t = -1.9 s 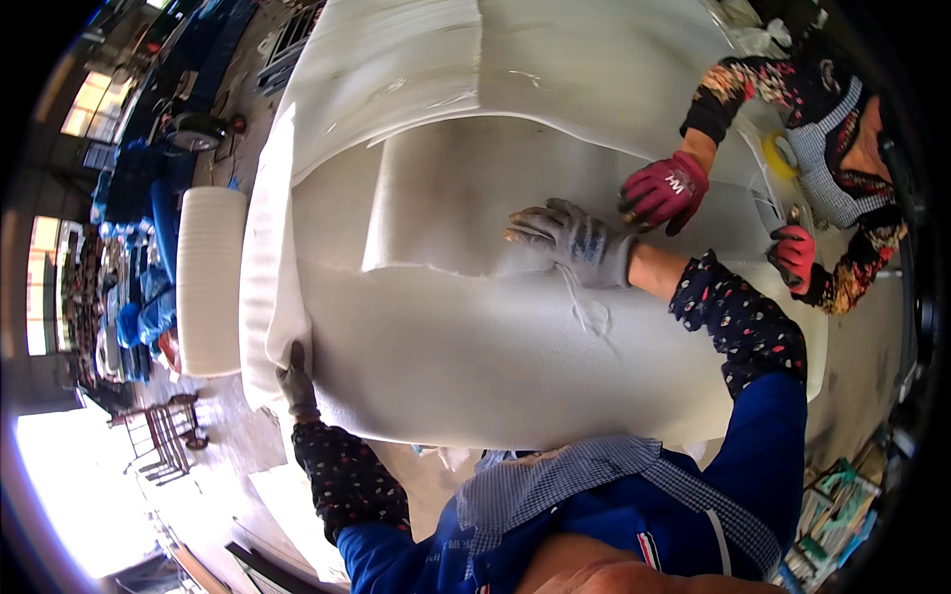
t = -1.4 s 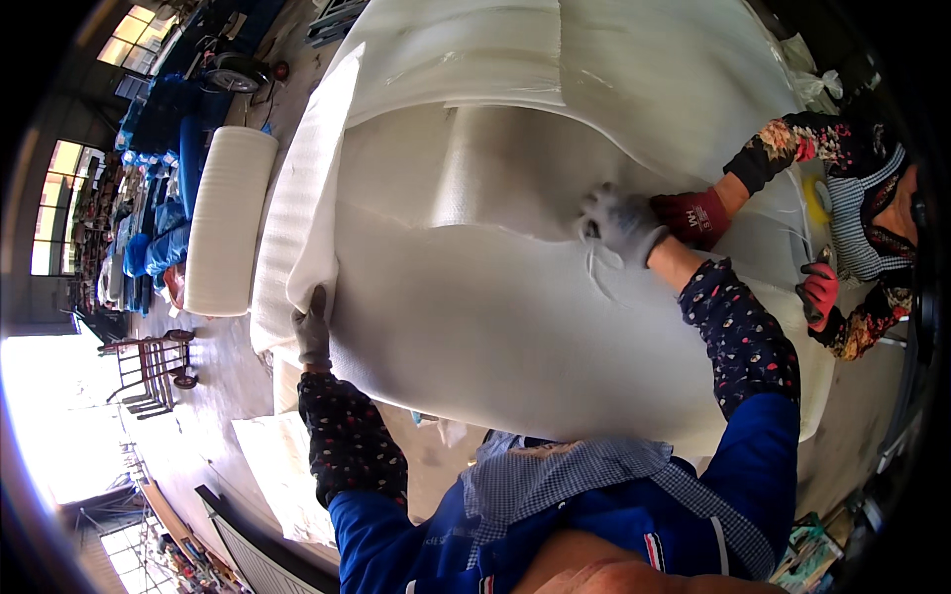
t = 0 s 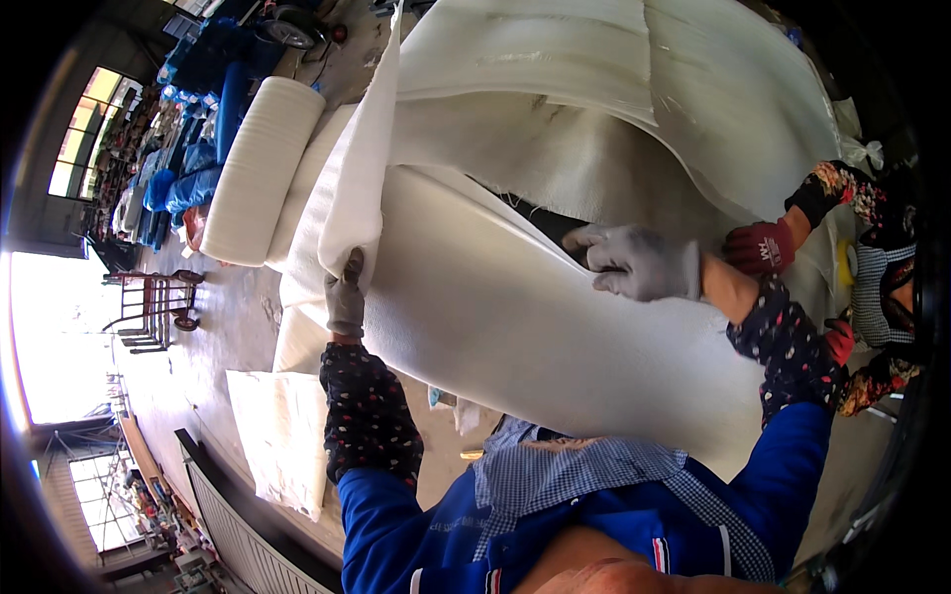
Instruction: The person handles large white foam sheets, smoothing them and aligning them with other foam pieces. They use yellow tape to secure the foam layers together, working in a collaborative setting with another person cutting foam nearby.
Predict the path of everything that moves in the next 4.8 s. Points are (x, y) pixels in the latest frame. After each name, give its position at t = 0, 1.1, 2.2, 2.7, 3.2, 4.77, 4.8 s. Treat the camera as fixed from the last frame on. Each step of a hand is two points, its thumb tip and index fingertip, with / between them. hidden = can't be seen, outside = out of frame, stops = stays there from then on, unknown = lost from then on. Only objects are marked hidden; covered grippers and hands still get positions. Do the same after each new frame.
white foam wrapping sheet: (453, 304) (448, 287) (456, 304) (436, 302) (446, 309) (500, 307) (501, 306)
left hand: (355, 252)/(361, 246) (369, 249)/(370, 250) (421, 211)/(395, 235) (373, 203)/(373, 208) (352, 192)/(344, 195) (378, 190)/(379, 193) (377, 188)/(378, 192)
right hand: (601, 285)/(604, 281) (481, 170)/(482, 167) (443, 233)/(432, 229) (430, 184)/(414, 163) (397, 179)/(392, 170) (479, 208)/(464, 181) (478, 209)/(462, 186)

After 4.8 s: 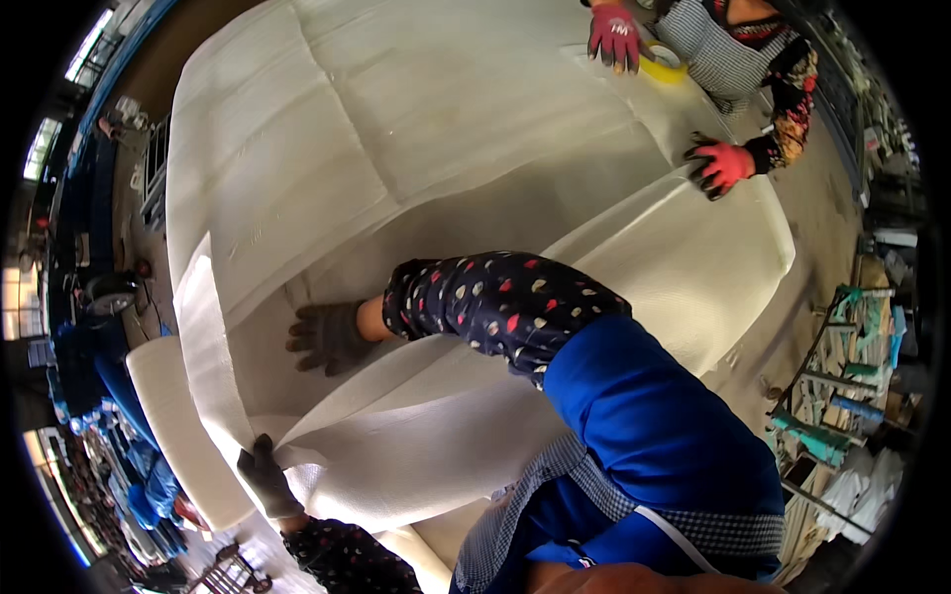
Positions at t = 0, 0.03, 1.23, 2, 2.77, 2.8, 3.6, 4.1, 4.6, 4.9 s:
white foam wrapping sheet: (423, 423) (424, 421) (359, 412) (374, 413) (366, 423) (362, 419) (345, 402) (315, 445) (288, 453) (280, 418)
left hand: (261, 438)/(266, 435) (260, 439)/(264, 436) (325, 396)/(329, 400) (291, 418)/(259, 413) (290, 400)/(259, 390) (288, 400)/(258, 391) (245, 488)/(217, 475) (275, 481)/(252, 456) (289, 493)/(270, 465) (261, 530)/(242, 516)
right hand: (334, 376)/(305, 365) (333, 378)/(307, 370) (370, 314)/(356, 297) (294, 410)/(266, 387) (334, 421)/(306, 391) (334, 422)/(304, 392) (349, 377)/(321, 358) (330, 415)/(307, 388) (294, 436)/(271, 408) (295, 429)/(270, 403)

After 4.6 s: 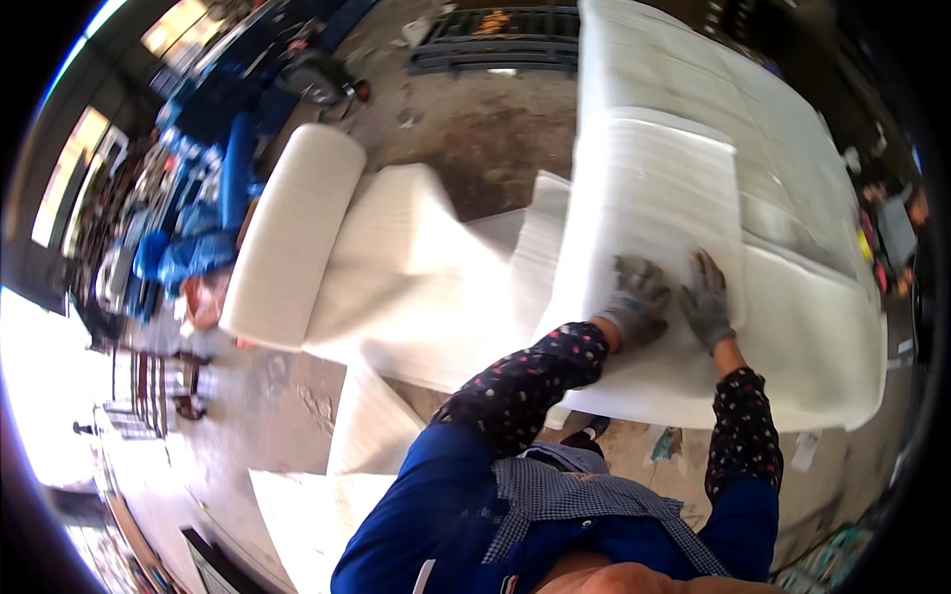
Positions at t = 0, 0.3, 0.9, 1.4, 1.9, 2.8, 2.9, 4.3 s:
white foam wrapping sheet: (698, 290) (669, 269) (661, 276) (658, 286) (659, 267) (673, 294) (674, 288) (692, 255)
unrolled length of white foam: (431, 282) (431, 282) (431, 282) (431, 282) (456, 265) (319, 219) (320, 199) (415, 183)
left hand: (656, 325)/(661, 290) (487, 363)/(478, 331) (408, 410)/(388, 388) (452, 378)/(424, 366) (482, 323)/(480, 324) (310, 236)/(301, 237) (321, 224)/(311, 225) (645, 233)/(664, 210)
right hand: (681, 288)/(694, 254) (683, 284)/(690, 251) (690, 276)/(694, 247) (690, 292)/(696, 261) (687, 295)/(693, 261) (680, 294)/(690, 262) (679, 294)/(690, 263) (701, 284)/(716, 263)

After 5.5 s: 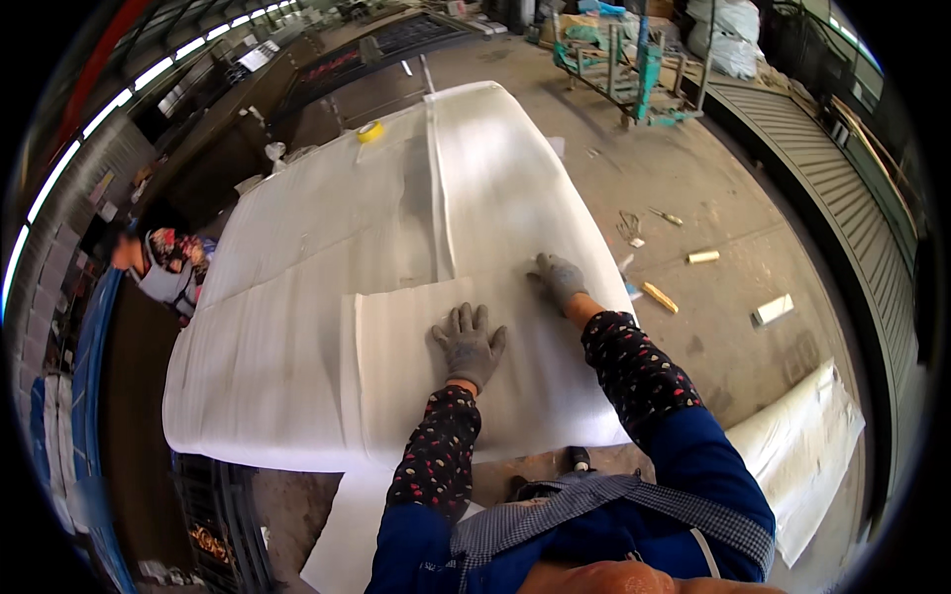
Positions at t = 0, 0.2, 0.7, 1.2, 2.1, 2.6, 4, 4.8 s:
white foam wrapping sheet: (498, 319) (498, 318) (510, 317) (438, 325) (418, 383) (408, 397) (409, 383) (446, 352)
left hand: (500, 332)/(478, 309) (489, 334)/(468, 313) (486, 330)/(468, 310) (491, 337)/(464, 313) (493, 419)/(472, 405) (469, 512)/(457, 509) (476, 517)/(466, 515) (483, 502)/(468, 491)
right hand: (528, 275)/(539, 262) (540, 304)/(551, 278) (535, 303)/(530, 285) (497, 328)/(495, 296) (508, 323)/(484, 322) (495, 334)/(476, 339) (486, 324)/(468, 328) (504, 321)/(492, 290)

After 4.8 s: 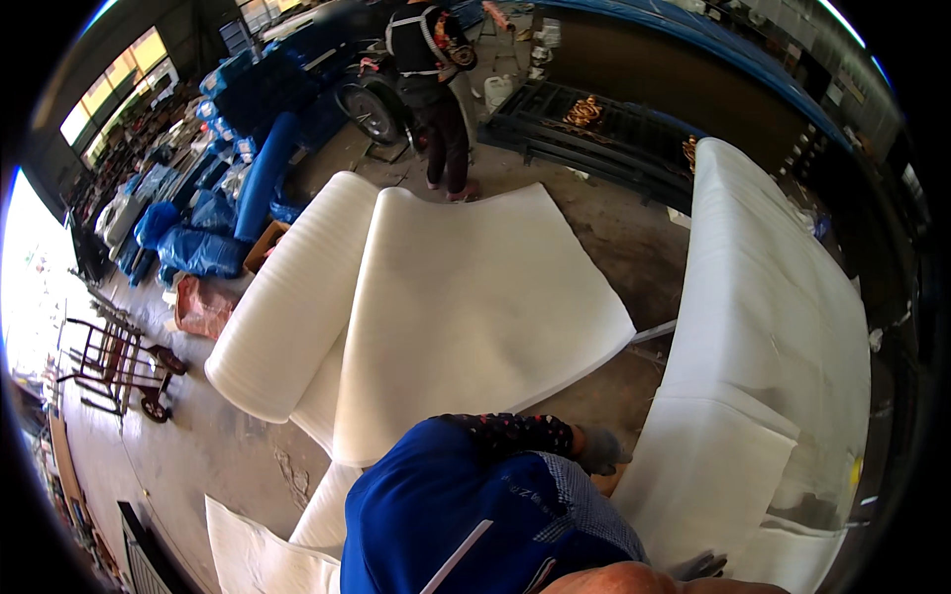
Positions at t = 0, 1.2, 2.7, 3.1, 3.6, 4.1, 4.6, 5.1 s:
white foam wrapping sheet: (713, 497) (730, 535) (723, 532) (724, 531) (714, 544) (718, 538) (723, 531) (723, 525)
left hand: (610, 471)/(623, 462) (697, 540)/(725, 523) (699, 545)/(727, 523) (700, 542)/(728, 520) (702, 535)/(730, 514) (701, 541)/(730, 519) stops
right hand: (703, 556)/(725, 557) (707, 542)/(729, 546) (677, 568)/(699, 572) (680, 566)/(701, 570) (677, 559)/(697, 563) (666, 562)/(685, 569) stops

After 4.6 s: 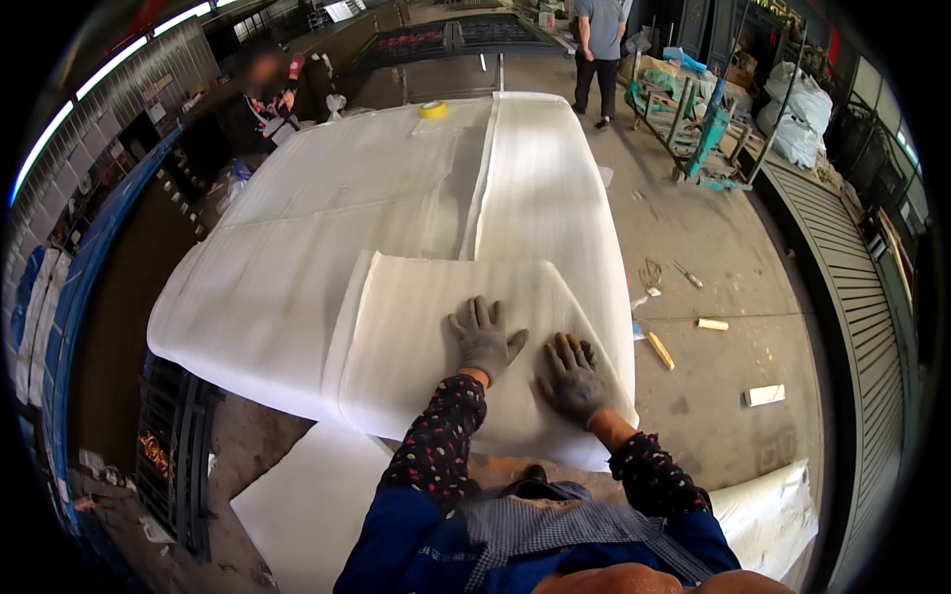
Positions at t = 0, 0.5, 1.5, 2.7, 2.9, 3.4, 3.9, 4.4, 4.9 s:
white foam wrapping sheet: (505, 312) (499, 314) (500, 306) (500, 311) (484, 318) (474, 336) (467, 326) (478, 307) (491, 307)
left hand: (523, 332)/(496, 303) (522, 333)/(495, 302) (523, 333)/(498, 302) (529, 338)/(503, 301) (461, 406)/(445, 378) (367, 535)/(346, 526) (359, 445)/(342, 429) (335, 467)/(315, 451) (361, 364)/(345, 330)
right hand: (543, 380)/(554, 345) (542, 380)/(551, 348) (535, 361)/(542, 327) (540, 346)/(549, 311) (550, 337)/(558, 301) (540, 333)/(544, 299) (536, 336)/(539, 300) (546, 333)/(546, 300) (546, 333)/(545, 304)

